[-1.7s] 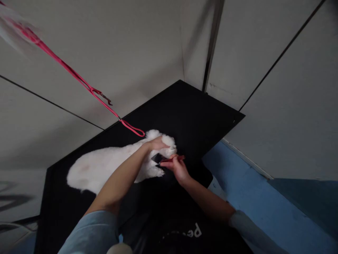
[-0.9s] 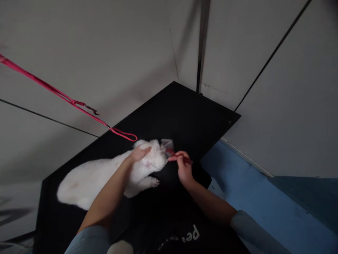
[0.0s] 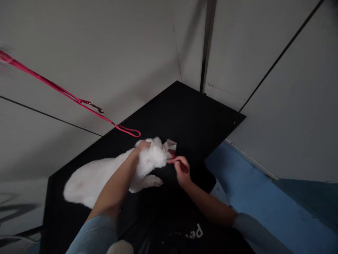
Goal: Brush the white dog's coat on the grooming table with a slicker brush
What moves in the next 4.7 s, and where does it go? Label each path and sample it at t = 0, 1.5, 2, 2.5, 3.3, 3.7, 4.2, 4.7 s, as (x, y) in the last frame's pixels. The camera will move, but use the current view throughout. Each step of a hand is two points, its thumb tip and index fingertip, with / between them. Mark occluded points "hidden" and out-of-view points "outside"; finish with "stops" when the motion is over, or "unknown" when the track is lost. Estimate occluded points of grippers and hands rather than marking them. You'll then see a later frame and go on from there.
slicker brush with red handle: (172, 153) (157, 167) (159, 186) (161, 167) (169, 170) (171, 179) (163, 197) (157, 168)
small white dog: hidden (108, 174) (109, 177) (108, 177) (109, 178) (105, 182) (105, 181) (107, 177)
right hand: (171, 161)/(171, 162) (157, 186)/(153, 184) (159, 191)/(155, 192) (169, 178)/(167, 172) (175, 174)/(172, 173) (175, 184)/(173, 183) (168, 199)/(168, 203) (170, 172)/(170, 174)

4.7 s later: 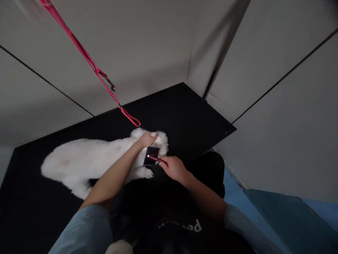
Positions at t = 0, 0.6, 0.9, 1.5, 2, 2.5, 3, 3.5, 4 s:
slicker brush with red handle: (154, 158) (163, 166) (156, 169) (138, 182) (142, 170) (158, 161) (160, 179) (156, 175) (163, 161)
right hand: (166, 164)/(165, 166) (168, 171)/(169, 173) (156, 178)/(155, 180) (132, 186)/(131, 190) (133, 181)/(134, 182) (155, 181)/(154, 183) (162, 182)/(162, 185) (164, 178)/(162, 180) (166, 172)/(165, 172)

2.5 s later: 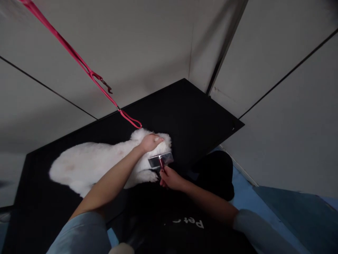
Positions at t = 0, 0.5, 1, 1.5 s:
slicker brush with red handle: (162, 162) (165, 181) (161, 177) (167, 162)
right hand: (160, 184)/(159, 186) (167, 185)/(167, 188) (168, 181)/(167, 182) (171, 174)/(170, 174)

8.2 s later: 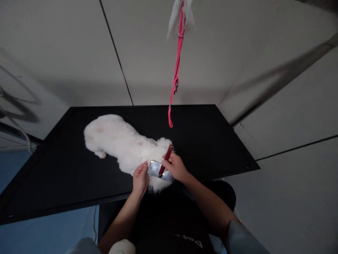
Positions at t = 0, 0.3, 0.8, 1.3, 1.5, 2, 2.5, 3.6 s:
slicker brush with red handle: (163, 168) (165, 165) (166, 160) (174, 160) (175, 162) (176, 144) (163, 151) (159, 150)
left hand: (148, 164)/(148, 163) (146, 165)/(149, 163) (142, 166)/(149, 163) (133, 176)/(134, 176) (151, 170)/(154, 169) (158, 168)/(157, 165) (161, 168)/(159, 166) unknown
right hand: (167, 154)/(169, 153) (167, 154)/(169, 153) (169, 151)/(169, 149) (175, 151)/(176, 151) (177, 152)/(179, 152) (173, 140)/(174, 138) (160, 145)/(161, 144) (155, 149)/(158, 147)

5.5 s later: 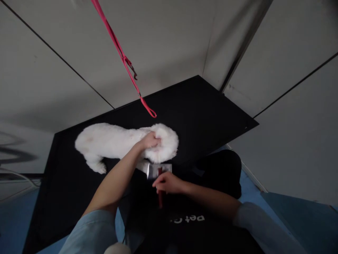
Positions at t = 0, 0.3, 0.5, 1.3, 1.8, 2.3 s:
slicker brush with red handle: (160, 176) (162, 171) (159, 152) (177, 166) (170, 156) (165, 176)
right hand: (157, 183)/(151, 185) (160, 179)/(155, 180) (160, 169)/(154, 168) (178, 172)/(173, 175) (170, 171)/(164, 170) (166, 181)/(158, 181)

